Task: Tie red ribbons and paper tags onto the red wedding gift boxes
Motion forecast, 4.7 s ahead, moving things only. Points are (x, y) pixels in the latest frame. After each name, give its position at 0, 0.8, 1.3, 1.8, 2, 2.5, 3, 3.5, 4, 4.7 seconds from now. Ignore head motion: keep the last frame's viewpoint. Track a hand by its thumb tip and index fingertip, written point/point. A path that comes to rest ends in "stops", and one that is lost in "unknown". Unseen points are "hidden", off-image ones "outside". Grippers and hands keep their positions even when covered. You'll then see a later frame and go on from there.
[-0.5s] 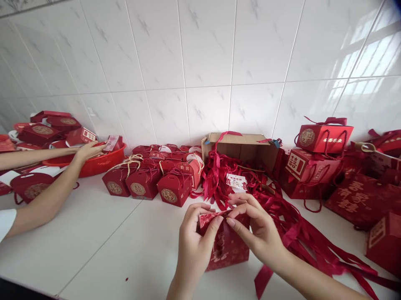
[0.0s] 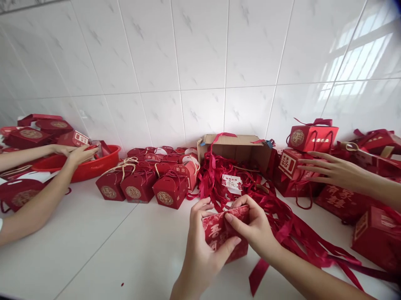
red patterned gift box: (226, 234) (230, 238) (236, 239) (240, 235) (240, 236) (242, 235) (243, 231) (244, 229) (241, 236) (228, 249)
red ribbon handle: (222, 225) (200, 257) (216, 286) (218, 276) (219, 279) (220, 278) (219, 278) (225, 270) (220, 253) (218, 235)
left hand: (231, 232)/(214, 210) (171, 243)/(168, 244) (215, 248)/(227, 247) (224, 253)/(229, 251) (227, 256)/(232, 253) (230, 260)/(237, 261) (203, 255)/(229, 248) (221, 273)/(235, 254) (225, 260)/(227, 241) (226, 244)/(218, 219)
right hand: (227, 214)/(235, 211) (238, 260)/(246, 259) (241, 272)/(248, 273) (242, 264)/(249, 266) (241, 265)/(248, 267) (242, 265)/(251, 269) (247, 270)/(256, 288) (242, 251)/(252, 260) (233, 244)/(244, 251) (223, 237)/(221, 226)

